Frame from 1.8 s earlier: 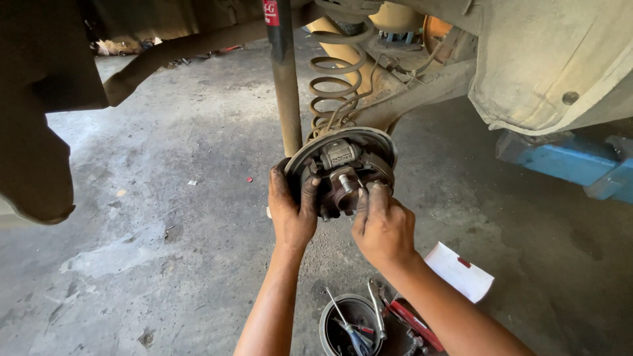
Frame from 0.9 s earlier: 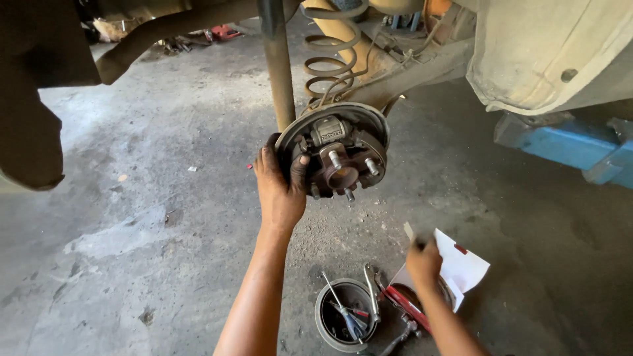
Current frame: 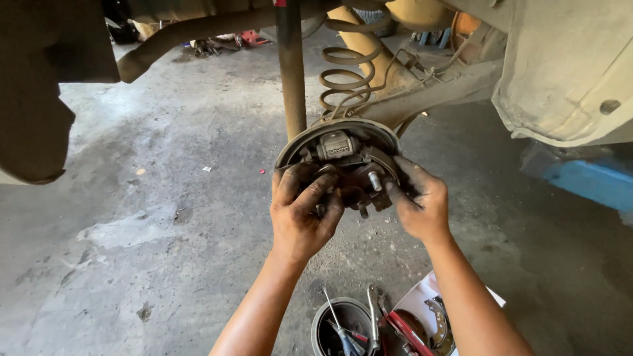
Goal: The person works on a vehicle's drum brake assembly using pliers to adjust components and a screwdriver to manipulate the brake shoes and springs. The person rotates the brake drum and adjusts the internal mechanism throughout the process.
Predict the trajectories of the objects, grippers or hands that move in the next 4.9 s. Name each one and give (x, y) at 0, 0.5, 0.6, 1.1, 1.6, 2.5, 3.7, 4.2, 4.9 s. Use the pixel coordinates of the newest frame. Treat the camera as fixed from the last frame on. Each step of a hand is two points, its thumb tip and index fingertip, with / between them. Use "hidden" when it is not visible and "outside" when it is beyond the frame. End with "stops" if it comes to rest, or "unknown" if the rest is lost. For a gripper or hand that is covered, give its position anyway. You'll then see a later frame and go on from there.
left hand: (338, 186)/(336, 178) (339, 185)/(338, 178) (338, 184)/(337, 179) (339, 184)/(337, 179) (357, 170)/(347, 167) (362, 167)/(349, 168) (346, 175)/(333, 156) (310, 185)/(295, 168) (311, 183)/(297, 172)
right hand: (387, 185)/(390, 159) (387, 184)/(388, 166) (387, 183)/(389, 165) (381, 195)/(387, 176) (396, 181)/(390, 151) (385, 175)/(380, 150) (390, 177)/(391, 146) (379, 172)/(383, 157) (386, 167)/(390, 153)

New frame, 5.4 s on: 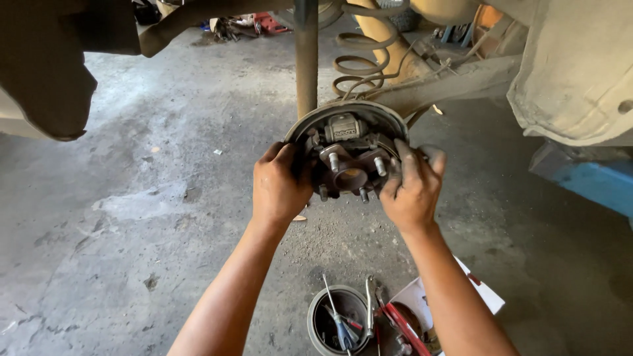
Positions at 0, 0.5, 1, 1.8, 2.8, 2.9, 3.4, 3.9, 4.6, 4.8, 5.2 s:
left hand: (314, 159)/(302, 152) (312, 165)/(299, 158) (335, 190)/(321, 183) (328, 180)/(334, 180) (336, 189)/(337, 190) (339, 190)/(339, 193) (308, 168)/(308, 143) (314, 158)/(314, 137) (302, 160)/(310, 141) (312, 173)/(303, 173) (309, 176)/(299, 183)
right hand: (397, 156)/(395, 140) (398, 154)/(393, 134) (392, 157)/(400, 147) (398, 157)/(399, 145) (397, 154)/(400, 147) (400, 154)/(400, 147) (397, 166)/(382, 132) (398, 154)/(380, 130) (395, 157)/(381, 132) (398, 161)/(407, 136) (393, 185)/(397, 186)

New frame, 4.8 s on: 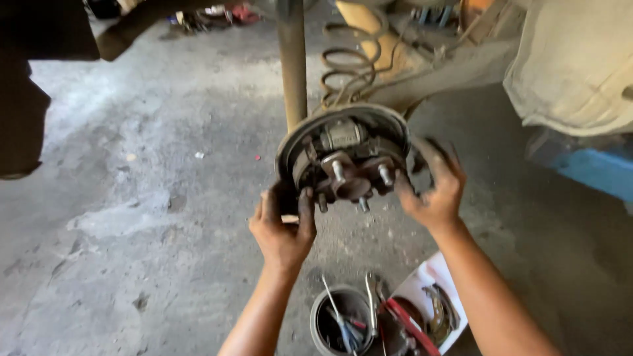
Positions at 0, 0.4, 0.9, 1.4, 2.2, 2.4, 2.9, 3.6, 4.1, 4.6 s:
left hand: (309, 187)/(298, 187) (305, 189)/(294, 197) (296, 183)/(288, 180) (312, 179)/(299, 159) (306, 173)/(300, 158) (305, 175)/(297, 161) (336, 177)/(307, 157) (324, 179)/(293, 163) (328, 178)/(297, 149) (335, 177)/(309, 154)
right hand: (399, 167)/(409, 140) (393, 189)/(397, 190) (389, 183)/(398, 183) (379, 240)/(384, 237) (353, 332)/(350, 317) (354, 323)/(350, 316) (380, 347)/(386, 337) (393, 341)/(388, 329) (387, 343)/(382, 339) unknown

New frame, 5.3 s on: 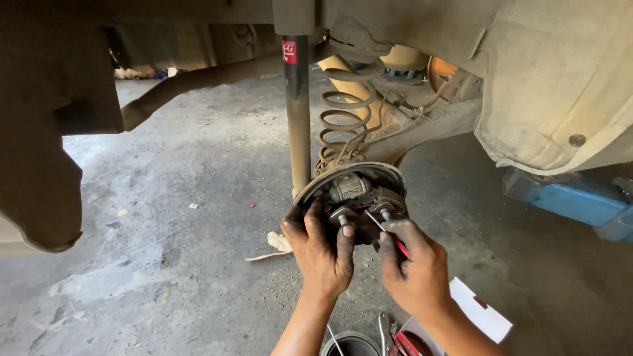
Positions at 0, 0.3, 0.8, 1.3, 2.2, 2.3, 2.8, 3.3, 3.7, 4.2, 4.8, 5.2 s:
small red-handled screwdriver: (398, 243) (382, 238) (370, 239) (375, 234) (391, 239) (383, 237) (430, 223) (401, 236) (397, 237) (387, 237) (393, 237) (381, 238)
left hand: (347, 229)/(320, 200) (345, 231)/(318, 199) (324, 231)/(315, 203) (324, 228)/(317, 205) (328, 219)/(315, 202) (328, 222)/(316, 205) (335, 223)/(318, 198) (333, 226)/(315, 206) (371, 227)/(323, 199) (361, 227)/(325, 197) (331, 229)/(319, 199) (329, 228)/(319, 208)
right hand: (386, 238)/(383, 234) (377, 236)/(375, 230) (359, 231)/(359, 224) (364, 233)/(369, 220) (392, 245)/(393, 241) (387, 246)/(388, 244) (434, 233)/(430, 221) (408, 236)/(404, 230) (401, 240)/(403, 241) (397, 246)/(396, 237) (404, 246)/(401, 241) (391, 244)/(385, 237)

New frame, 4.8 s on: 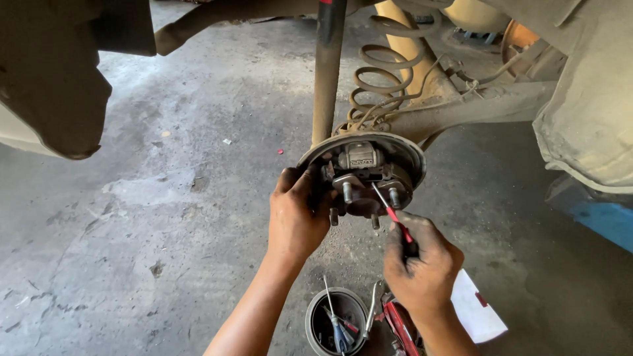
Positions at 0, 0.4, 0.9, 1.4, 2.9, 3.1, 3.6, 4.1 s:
small red-handled screwdriver: (394, 216) (381, 213) (385, 215) (379, 208) (378, 214) (379, 215) (364, 206) (466, 220)
left hand: (329, 194)/(323, 161) (327, 192)/(323, 170) (323, 186)/(319, 164) (329, 186)/(317, 176) (333, 189)/(313, 185) (333, 189)/(313, 182) (324, 186)/(312, 173) (322, 189)/(313, 171)
right hand: (396, 228)/(394, 222) (383, 223)/(378, 214) (380, 225)/(379, 213) (371, 219)/(370, 206) (368, 220)/(368, 214) (372, 221)/(370, 216) (357, 210)/(359, 204) (471, 216)/(465, 228)

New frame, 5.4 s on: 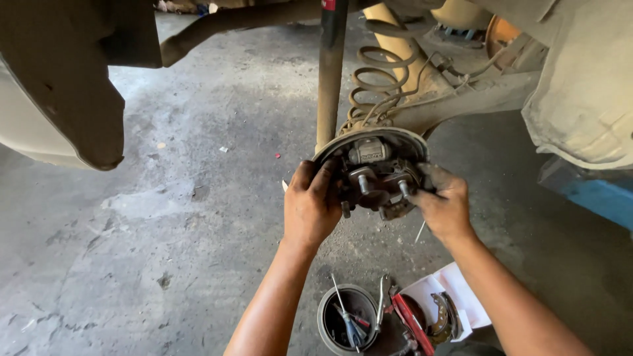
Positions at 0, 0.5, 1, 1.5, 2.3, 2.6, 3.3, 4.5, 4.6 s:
small red-handled screwdriver: (429, 213) (452, 202) (451, 202) (460, 202) (440, 204) (441, 208) (444, 205) (448, 199) (448, 199)
curved brake shoe: (335, 175) (339, 175) (338, 177) (336, 175) (334, 180) (332, 178) (335, 178) (348, 177) (351, 178)
left hand: (339, 181)/(336, 161) (338, 183)/(334, 163) (336, 186)/(334, 162) (340, 193)/(327, 175) (341, 190)/(328, 179) (341, 185)/(327, 176) (343, 186)/(330, 173) (359, 200)/(363, 170) (370, 201)/(377, 174)
right hand: (400, 193)/(403, 168) (424, 184)/(421, 160) (426, 180)/(423, 158) (412, 180)/(417, 164) (414, 176)/(420, 166) (413, 177)/(420, 168) (414, 178)/(421, 163) (413, 185)/(417, 170) (413, 184)/(416, 171)

